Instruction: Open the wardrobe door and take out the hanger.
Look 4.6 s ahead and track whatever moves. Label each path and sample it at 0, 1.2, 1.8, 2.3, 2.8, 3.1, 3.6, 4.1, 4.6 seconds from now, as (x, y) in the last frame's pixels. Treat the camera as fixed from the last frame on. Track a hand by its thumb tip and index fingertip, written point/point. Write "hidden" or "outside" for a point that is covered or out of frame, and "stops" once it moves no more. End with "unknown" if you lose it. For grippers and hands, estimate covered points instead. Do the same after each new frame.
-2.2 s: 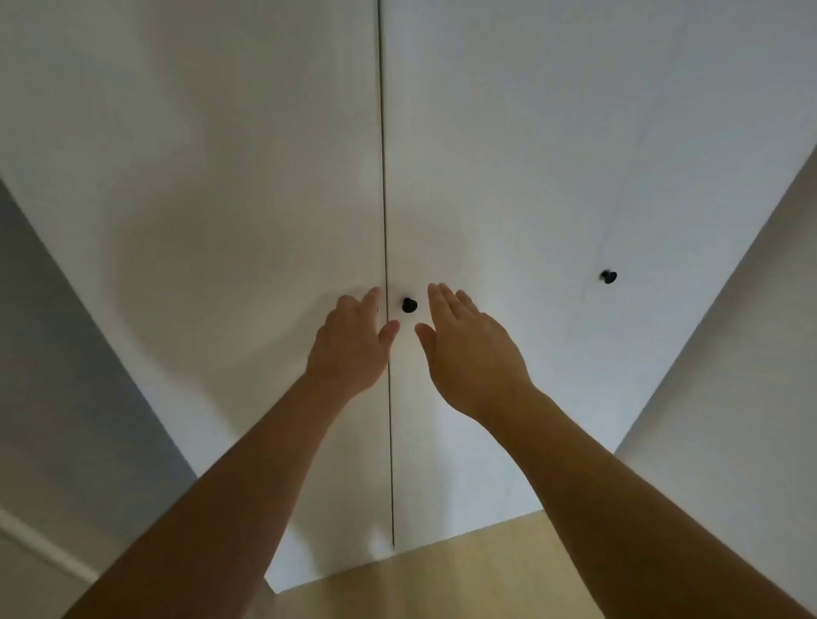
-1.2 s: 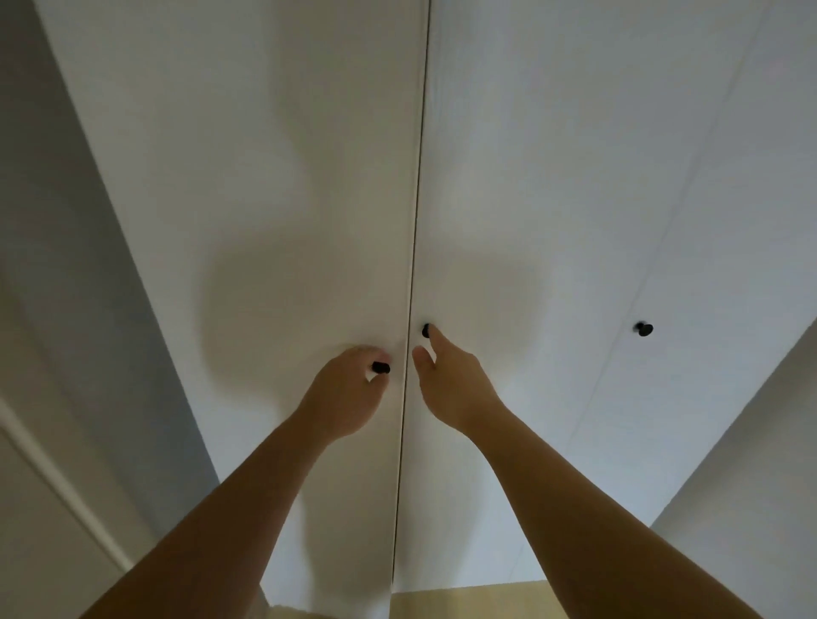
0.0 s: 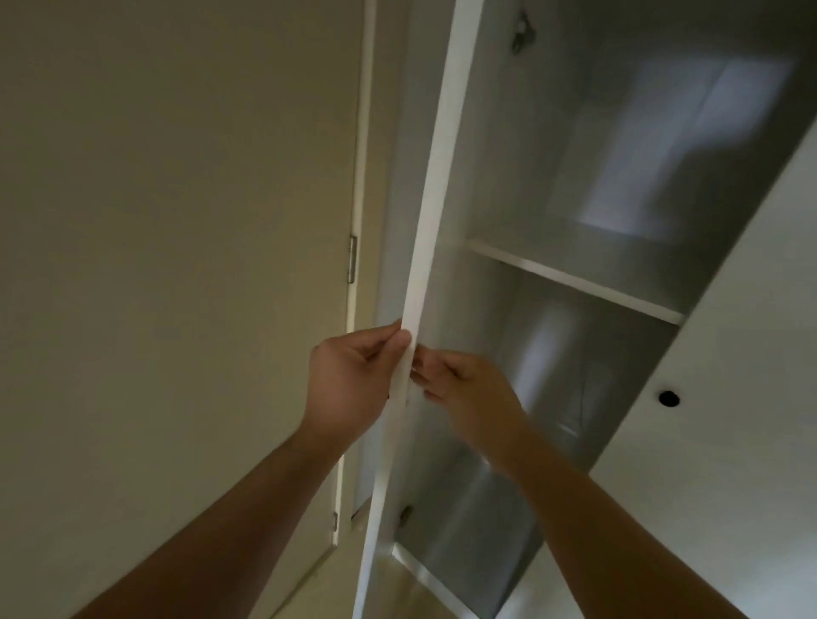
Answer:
white wardrobe door with black knob: (428, 313) (410, 354) stops
white wardrobe door with black knob: (734, 447) (734, 447) (734, 447) (803, 411) outside outside outside outside outside
left hand: (401, 333)/(411, 327) (414, 319)/(429, 314) (650, 355)/(655, 351) (673, 344)/(667, 370) (726, 423)/(718, 450) outside outside outside outside
right hand: (422, 344)/(410, 374) (457, 342)/(447, 333) (684, 411)/(693, 397) (715, 442)/(727, 427) (782, 496)/(797, 471) outside outside unknown

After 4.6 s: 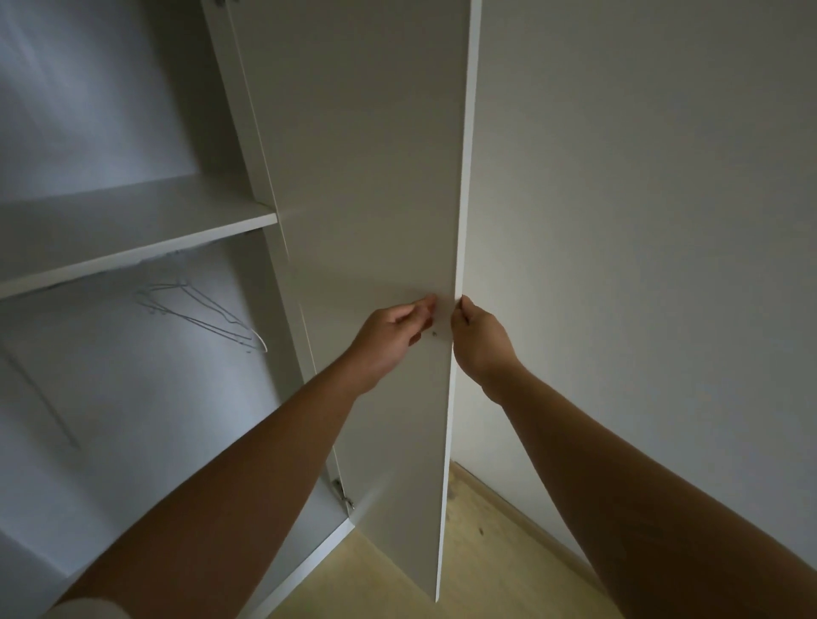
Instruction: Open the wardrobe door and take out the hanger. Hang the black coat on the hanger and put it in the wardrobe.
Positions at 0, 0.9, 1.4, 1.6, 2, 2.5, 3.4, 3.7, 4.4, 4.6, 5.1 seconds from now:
white wardrobe door with black knob: (377, 262) (303, 356) (303, 356) (303, 356) (303, 356) (303, 356) (303, 356) (303, 356) hidden hidden hidden
white wire hanger: (41, 396) (41, 396) (41, 396) (41, 396) (41, 396) (44, 385) (280, 485) outside outside outside hidden
left hand: (428, 306)/(434, 300) (78, 465)/(102, 465) (25, 434)/(42, 430) (11, 408)/(25, 407) (18, 380)/(20, 396) (33, 363)/(38, 357) (286, 454)/(289, 463) (504, 562)/(500, 581) outside outside unknown
right hand: (461, 306)/(448, 318) (142, 436)/(142, 447) (102, 405)/(116, 401) (86, 385)/(92, 400) (56, 387)/(74, 385) (57, 402)/(66, 410) (304, 482)/(305, 460) outside outside unknown

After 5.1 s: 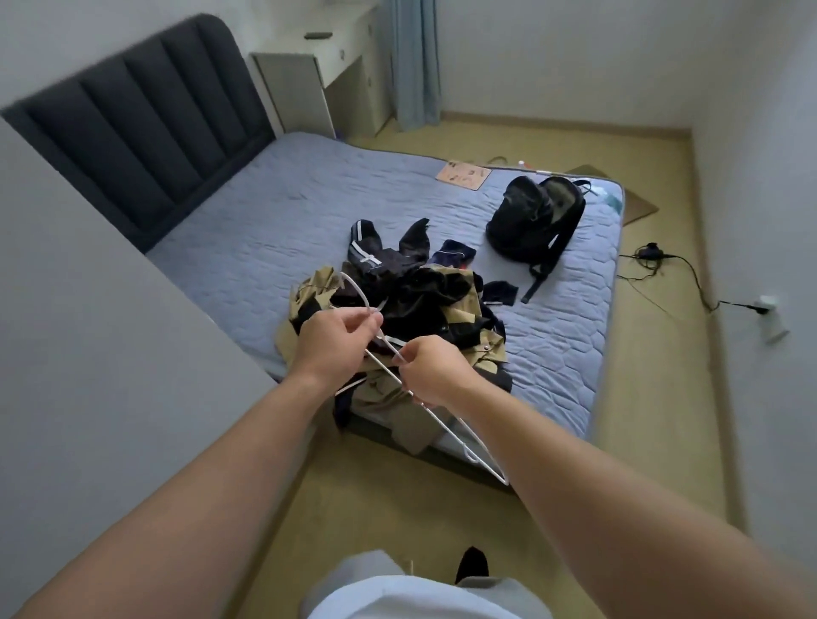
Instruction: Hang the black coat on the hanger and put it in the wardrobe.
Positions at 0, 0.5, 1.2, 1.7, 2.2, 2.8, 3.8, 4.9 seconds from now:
white wire hanger: (406, 383) (406, 312) (396, 275) (395, 270) (381, 248) (368, 220) (211, 316) (136, 553)
black coat with white-striped sleeves: (398, 281) (398, 281) (398, 281) (390, 285) (373, 260) (335, 250) (192, 399) (162, 591)
left hand: (379, 313)/(381, 317) (402, 279)/(409, 266) (372, 297)/(377, 293) (368, 293)/(374, 291) (339, 231)/(344, 214) (292, 146)/(291, 133) outside outside
right hand: (408, 365)/(394, 364) (404, 287)/(404, 297) (403, 275)/(404, 292) (401, 273)/(402, 289) (380, 257)/(387, 263) (341, 240)/(357, 212) (198, 308)/(197, 314) outside/(14, 580)

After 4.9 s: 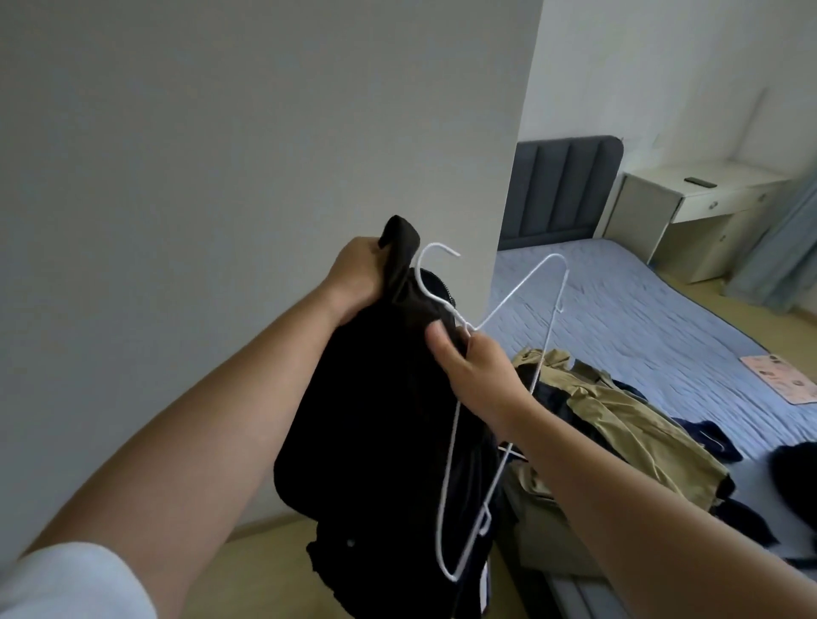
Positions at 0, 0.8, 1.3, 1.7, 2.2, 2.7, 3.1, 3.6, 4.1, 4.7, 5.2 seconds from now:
white wire hanger: (500, 383) (586, 373) (631, 363) (701, 362) (745, 352) (723, 353) (700, 373) (590, 400) (516, 372) (478, 398) (445, 392)
black coat with white-striped sleeves: (383, 434) (509, 449) (540, 438) (591, 432) (583, 409) (567, 401) (552, 405) (494, 425) (453, 476) (363, 469) (386, 462)
left hand: (401, 241)/(393, 273) (466, 374)/(428, 369) (489, 449)/(489, 442) unknown
right hand: (427, 324)/(425, 353) (535, 321)/(518, 324) (590, 297)/(565, 306) (660, 298)/(639, 308) (696, 293)/(693, 299) (690, 285)/(686, 293) (664, 309)/(668, 325) (597, 346)/(583, 374) (509, 342)/(514, 366) (494, 348)/(513, 380) (451, 341)/(436, 327)

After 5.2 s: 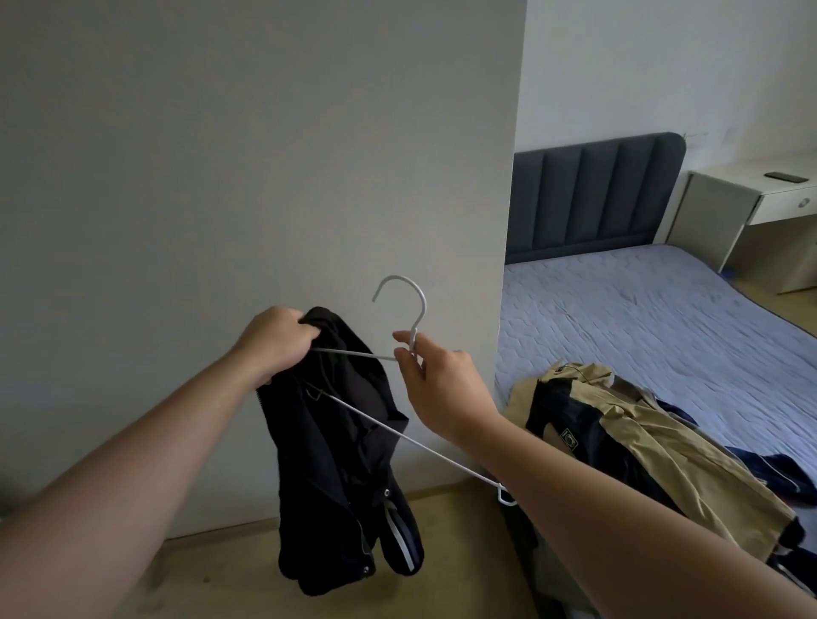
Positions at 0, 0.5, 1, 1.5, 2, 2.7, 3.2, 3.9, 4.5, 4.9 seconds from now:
white wire hanger: (398, 396) (405, 406) (419, 384) (422, 382) (411, 390) (376, 404) (380, 384) (343, 366) (317, 371) (298, 373)
black coat with white-striped sleeves: (338, 459) (404, 454) (417, 438) (414, 429) (372, 437) (393, 437) (397, 448) (380, 423) (387, 426) (363, 435)
left hand: (313, 329)/(312, 342) (396, 327)/(395, 342) (422, 353)/(398, 337) (439, 313)/(411, 321) (433, 333)/(429, 328) (415, 374)/(424, 311) (408, 332)/(412, 327) (355, 312)/(356, 303) (334, 308)/(334, 305) (305, 312)/(302, 310)
right hand: (402, 346)/(396, 334) (414, 343)/(394, 349) (444, 338)/(440, 351) (436, 342)/(433, 356) (431, 454)/(439, 438) (434, 347)/(427, 357) (446, 394)/(455, 357) (492, 313)/(494, 342) (455, 249)/(488, 280) (434, 278)/(471, 305)

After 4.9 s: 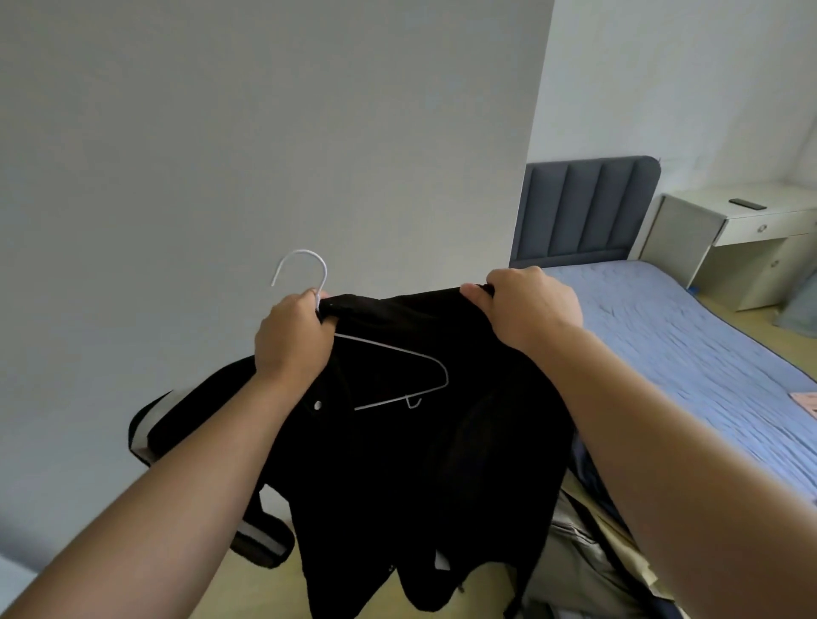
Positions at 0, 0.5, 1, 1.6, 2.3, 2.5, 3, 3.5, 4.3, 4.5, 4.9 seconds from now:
white wire hanger: (319, 370) (307, 340) (326, 361) (183, 567) hidden hidden hidden hidden hidden hidden hidden
black coat with white-striped sleeves: (389, 434) (356, 411) (363, 413) outside hidden hidden hidden hidden hidden hidden hidden
left hand: (329, 308)/(325, 307) (328, 297)/(329, 284) (340, 314)/(343, 298) (160, 516)/(145, 448) unknown
right hand: (466, 279)/(502, 307) (441, 312)/(445, 311) (453, 323)/(483, 312) (223, 471)/(269, 489) unknown

